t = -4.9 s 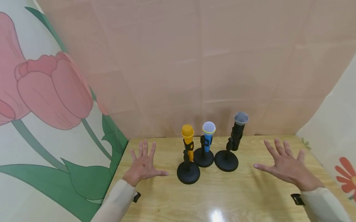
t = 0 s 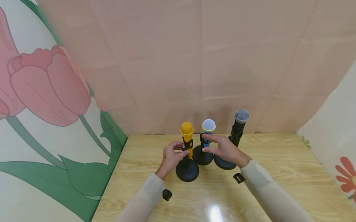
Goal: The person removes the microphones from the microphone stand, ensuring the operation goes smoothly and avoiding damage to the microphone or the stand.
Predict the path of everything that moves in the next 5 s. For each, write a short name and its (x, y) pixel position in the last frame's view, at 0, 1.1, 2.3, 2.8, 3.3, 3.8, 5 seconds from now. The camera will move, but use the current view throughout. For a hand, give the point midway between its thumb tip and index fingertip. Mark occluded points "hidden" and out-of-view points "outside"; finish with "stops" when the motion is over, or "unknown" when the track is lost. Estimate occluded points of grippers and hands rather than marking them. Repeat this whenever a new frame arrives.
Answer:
right hand: (209, 143) (202, 142) (195, 139) (194, 138) (194, 137) (194, 136) (194, 132)

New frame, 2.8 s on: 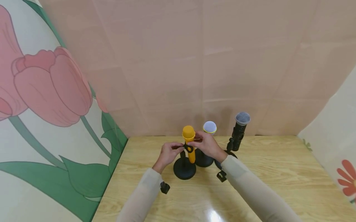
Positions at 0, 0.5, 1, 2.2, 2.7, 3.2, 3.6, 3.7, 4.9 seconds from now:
yellow microphone: (190, 142) (190, 142) (190, 141) (190, 138) (189, 136) (189, 134) (189, 132) (189, 131) (192, 121)
right hand: (195, 140) (195, 139) (195, 138) (195, 134) (194, 132) (194, 129) (194, 127) (194, 126) (198, 115)

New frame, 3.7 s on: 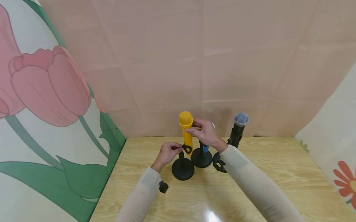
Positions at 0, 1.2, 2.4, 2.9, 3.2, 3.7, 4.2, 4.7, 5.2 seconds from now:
yellow microphone: (187, 132) (191, 122) (196, 123) (197, 125) (196, 127) (196, 128) (195, 131) (194, 134) (194, 137)
right hand: (193, 127) (197, 115) (202, 114) (202, 117) (203, 119) (201, 120) (200, 123) (200, 126) (199, 129)

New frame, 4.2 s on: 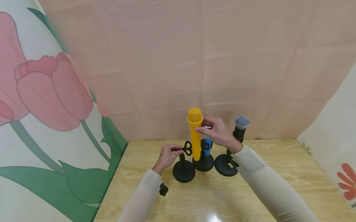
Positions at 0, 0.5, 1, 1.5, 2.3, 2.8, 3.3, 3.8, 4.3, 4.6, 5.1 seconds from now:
yellow microphone: (196, 134) (195, 137) (195, 140) (196, 142) (194, 147) (193, 152) (191, 160) (190, 170) (186, 176) stops
black microphone stand: (183, 165) (182, 163) (182, 160) (181, 157) (180, 153) (180, 149) (180, 146) (181, 143) (183, 141) stops
left hand: (190, 150) (189, 148) (188, 146) (187, 143) (187, 138) (186, 134) (186, 132) (186, 129) stops
right hand: (201, 125) (201, 129) (200, 132) (201, 134) (199, 139) (197, 144) (195, 151) (193, 157) (191, 162) stops

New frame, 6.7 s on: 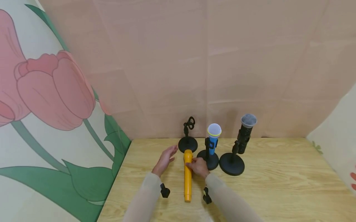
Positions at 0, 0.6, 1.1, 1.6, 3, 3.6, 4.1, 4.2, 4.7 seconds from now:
left hand: (182, 147) (185, 149) (190, 148) (196, 146) (215, 138) (216, 139) (214, 140) (214, 140) (213, 142)

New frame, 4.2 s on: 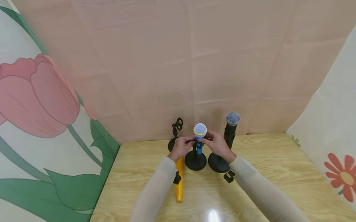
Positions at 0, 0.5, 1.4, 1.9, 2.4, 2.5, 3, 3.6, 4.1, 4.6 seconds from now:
blue microphone with white head: (200, 139) (199, 139) (199, 140) (200, 140) (201, 132) (201, 131) (202, 130) (202, 128) (203, 125) (204, 123)
right hand: (206, 136) (205, 137) (205, 137) (206, 135) (209, 126) (209, 126) (210, 125) (210, 123) (212, 119) (212, 118)

